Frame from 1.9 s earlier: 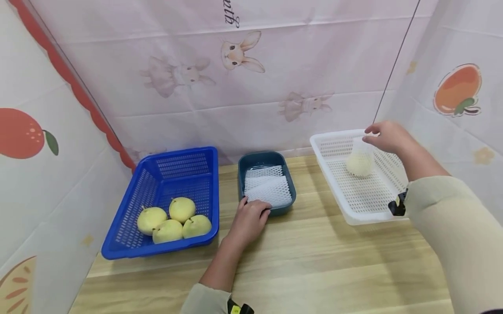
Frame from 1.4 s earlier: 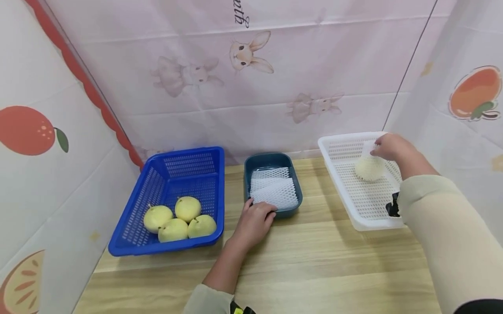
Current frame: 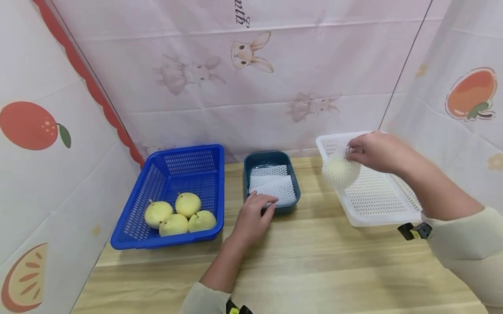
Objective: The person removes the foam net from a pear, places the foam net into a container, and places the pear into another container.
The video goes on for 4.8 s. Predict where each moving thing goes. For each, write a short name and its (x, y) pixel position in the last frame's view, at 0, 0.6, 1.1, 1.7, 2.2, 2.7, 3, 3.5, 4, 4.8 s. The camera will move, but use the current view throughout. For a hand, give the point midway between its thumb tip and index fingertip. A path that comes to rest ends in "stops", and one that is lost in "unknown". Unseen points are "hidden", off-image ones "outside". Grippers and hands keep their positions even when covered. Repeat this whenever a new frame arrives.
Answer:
yellow pear: (340, 173) (294, 227) (282, 231) stops
white foam net: (342, 167) (292, 224) (281, 225) (280, 224) (280, 224) (282, 222) (283, 221) (282, 221) (283, 218) (284, 212)
left hand: (273, 202) (275, 210) (274, 207) (273, 210) (273, 209) (274, 206) (275, 209) (274, 217) (276, 213) (275, 211)
right hand: (345, 159) (296, 211) (281, 217) (278, 208) (282, 210) (282, 211) (282, 212) (286, 218) (283, 215) (281, 215)

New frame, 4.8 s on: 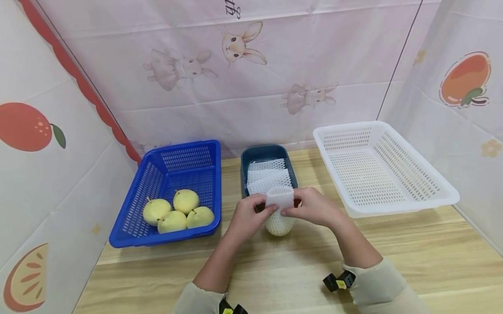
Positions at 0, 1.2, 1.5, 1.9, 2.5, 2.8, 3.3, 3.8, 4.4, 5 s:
white foam net: (280, 207) (279, 195) (280, 194) (277, 187) (270, 182) (271, 182) (273, 160) (265, 153) (265, 159) (265, 162)
left hand: (273, 205) (274, 206) (277, 200) (278, 186) (258, 178) (259, 184) (281, 212) stops
right hand: (279, 209) (275, 208) (277, 205) (275, 202) (281, 184) (284, 176) (283, 156) (275, 148) (272, 153) (279, 159)

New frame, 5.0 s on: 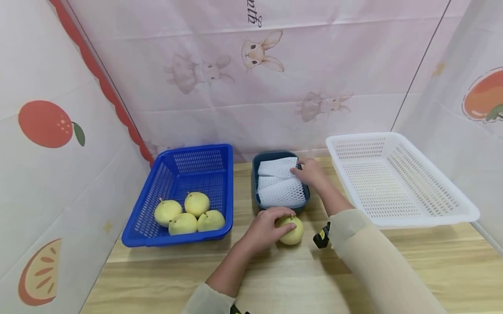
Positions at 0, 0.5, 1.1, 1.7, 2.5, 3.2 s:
yellow pear: (290, 230) (292, 230) (292, 230) (287, 218) (271, 203) (189, 179)
left hand: (292, 220) (294, 221) (296, 229) (288, 213) (275, 196) (193, 170)
right hand: (291, 165) (299, 167) (301, 180) (295, 185) (270, 196) (230, 220)

